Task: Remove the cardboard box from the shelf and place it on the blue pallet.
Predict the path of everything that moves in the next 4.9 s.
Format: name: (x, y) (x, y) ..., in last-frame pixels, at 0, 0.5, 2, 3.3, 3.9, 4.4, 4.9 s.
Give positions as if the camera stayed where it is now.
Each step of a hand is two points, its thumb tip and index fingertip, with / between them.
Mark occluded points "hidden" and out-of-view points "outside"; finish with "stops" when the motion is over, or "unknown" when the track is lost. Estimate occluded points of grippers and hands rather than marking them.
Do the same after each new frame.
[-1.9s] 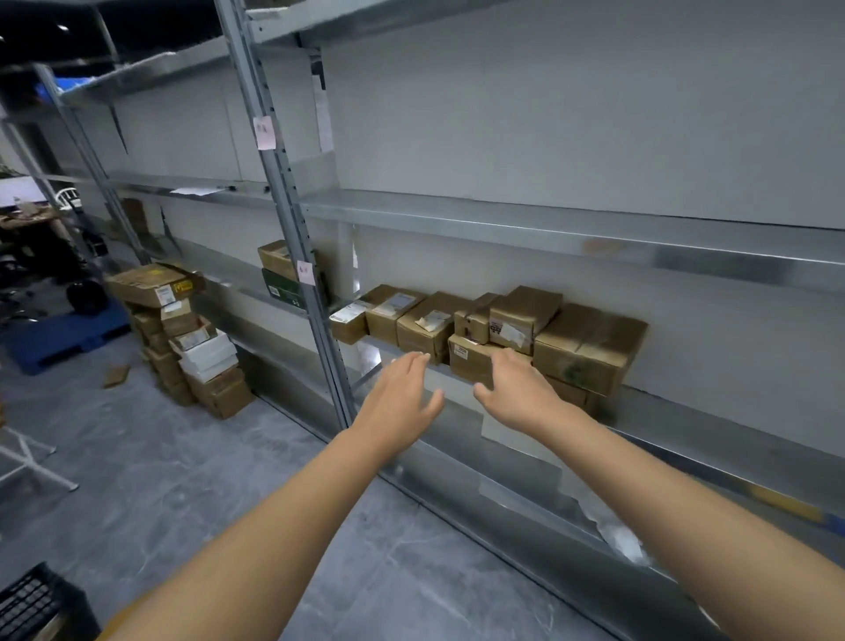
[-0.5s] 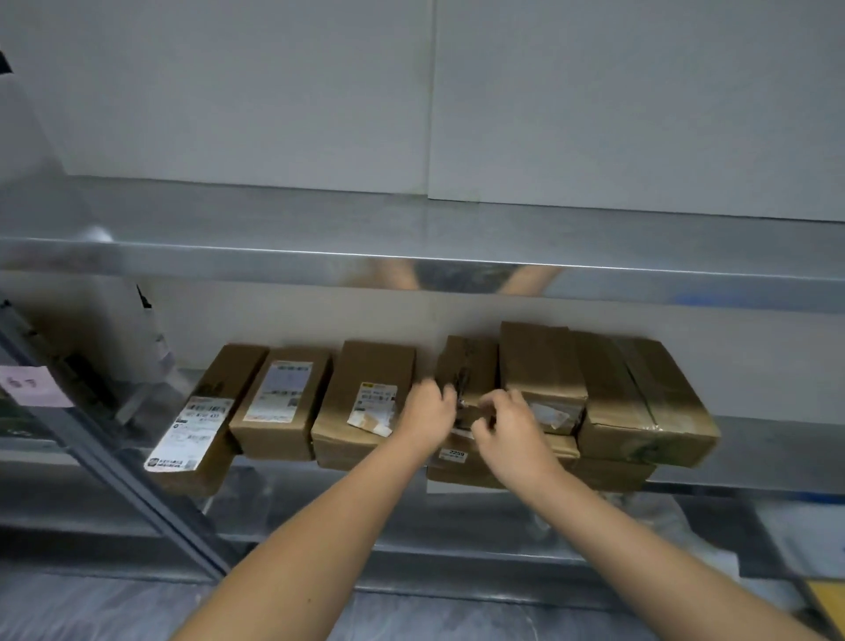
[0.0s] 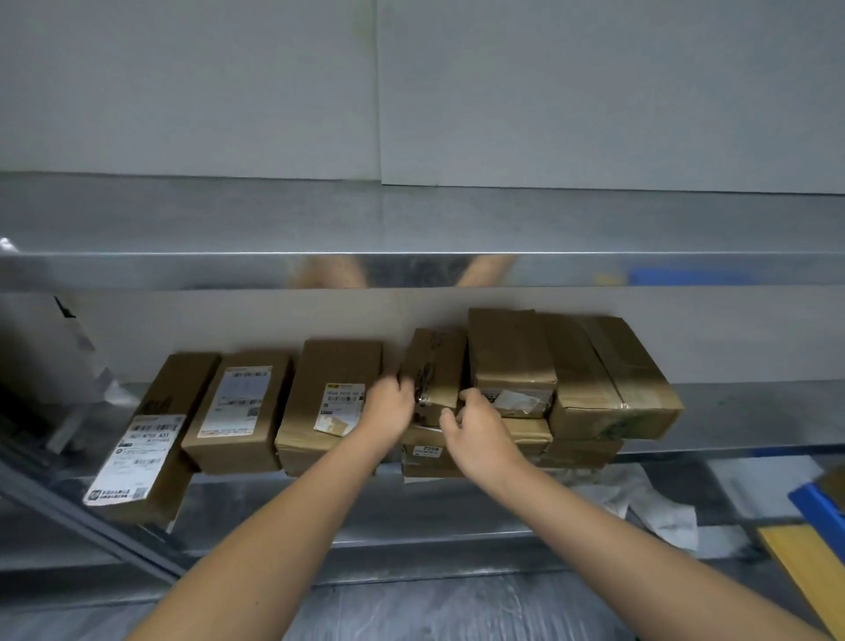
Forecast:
small cardboard box with patterned tape: (432, 371) (422, 389) (672, 639) outside outside outside outside
left hand: (403, 377)/(407, 387) (398, 391)/(388, 382) outside outside outside outside outside
right hand: (447, 406)/(458, 394) (436, 402)/(455, 388) outside/(662, 620) outside outside outside outside

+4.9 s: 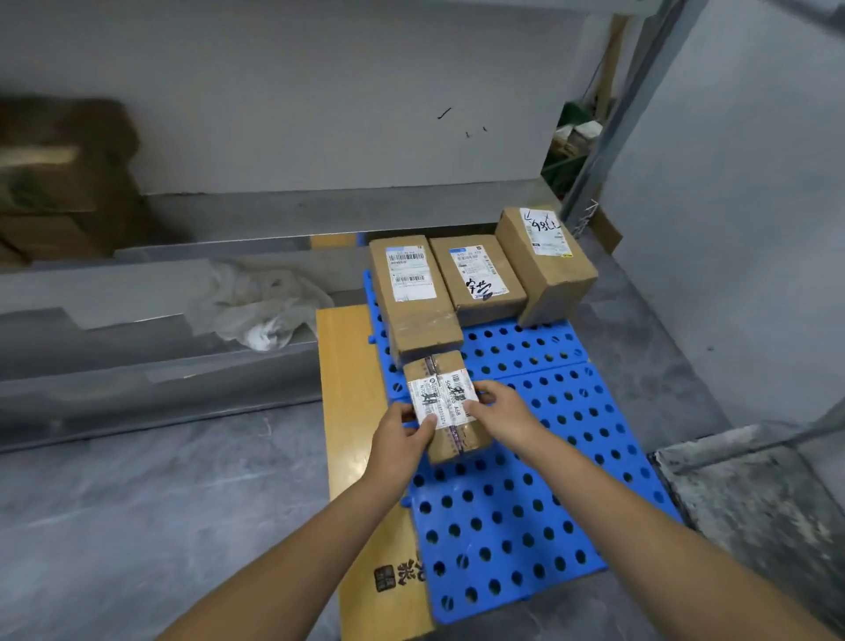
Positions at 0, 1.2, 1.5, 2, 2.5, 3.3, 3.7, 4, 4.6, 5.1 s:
left hand: (432, 412)/(422, 410) (314, 360)/(272, 334) (104, 378)/(6, 301) outside outside outside outside outside outside outside
right hand: (465, 402)/(464, 390) (342, 311)/(336, 264) (159, 323)/(172, 252) outside outside outside outside outside outside outside

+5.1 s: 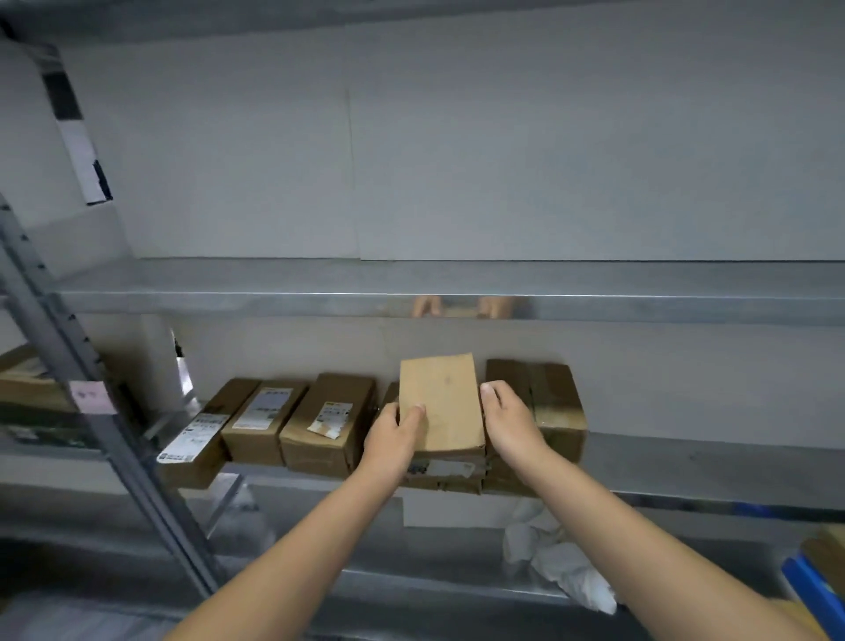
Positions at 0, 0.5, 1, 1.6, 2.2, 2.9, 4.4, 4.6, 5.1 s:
cardboard box with handwriting and pale label: (441, 414) (473, 460) (465, 497) (474, 502) (560, 508) outside outside outside outside
left hand: (417, 400)/(417, 406) (437, 444)/(419, 415) (459, 479)/(416, 451) (447, 485)/(447, 470) (525, 493)/(501, 467) outside outside outside outside
right hand: (488, 384)/(475, 391) (495, 411)/(495, 437) (514, 446)/(504, 461) (515, 457)/(479, 498) (594, 491)/(597, 481) outside outside outside outside

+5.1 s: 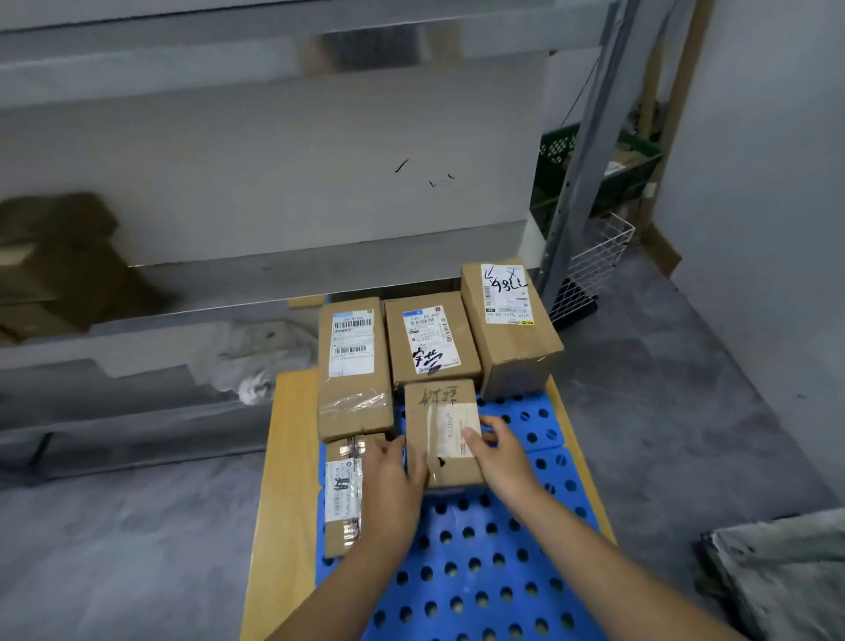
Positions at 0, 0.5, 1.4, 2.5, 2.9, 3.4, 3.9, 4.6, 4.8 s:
cardboard box with handwriting and pale label: (444, 432) (440, 431) (412, 432) stops
wide taped cardboard box with green print: (50, 244) (50, 244) (50, 244) (50, 244) (50, 244) (44, 253) (71, 260) outside outside
left hand: (417, 448)/(412, 438) (410, 428)/(401, 417) outside outside outside outside outside outside outside
right hand: (467, 426)/(471, 419) (462, 408)/(472, 387) outside outside outside (16, 232)/(62, 233) (36, 219)/(82, 225) outside outside

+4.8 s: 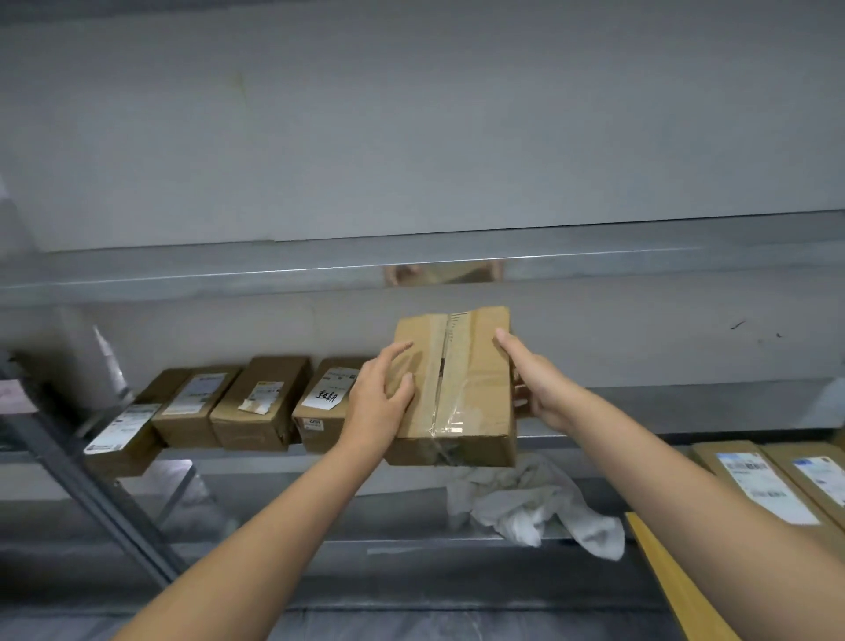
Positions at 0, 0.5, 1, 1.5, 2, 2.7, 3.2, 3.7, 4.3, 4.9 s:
wide taped cardboard box with green print: (452, 386) (431, 398) (432, 440) (477, 393) (526, 423) (833, 538) outside outside outside outside
left hand: (411, 373)/(413, 341) (407, 357)/(422, 357) (427, 403)/(442, 399) (402, 372)/(392, 328) (481, 407)/(465, 373) (760, 486)/(731, 431) outside outside outside outside
right hand: (498, 330)/(487, 365) (466, 363)/(448, 378) (477, 383)/(418, 439) (515, 385)/(523, 384) (568, 418)/(592, 394) outside outside outside outside outside

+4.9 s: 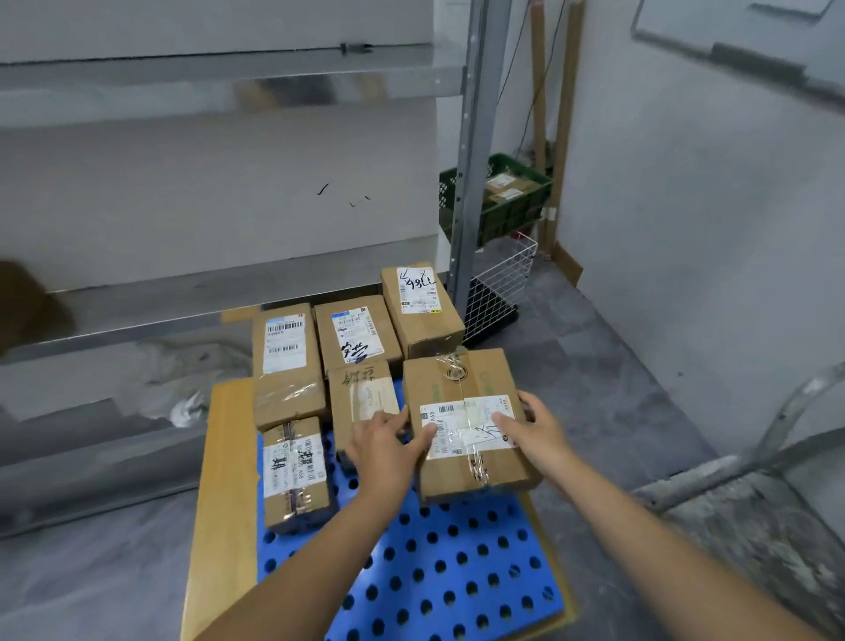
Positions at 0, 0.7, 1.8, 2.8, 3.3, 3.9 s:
wide taped cardboard box with green print: (469, 423) (452, 414) (366, 449) hidden hidden hidden
left hand: (433, 420)/(413, 408) (438, 428)/(422, 424) outside outside outside outside
right hand: (495, 414)/(508, 391) (473, 413)/(481, 392) outside outside outside outside

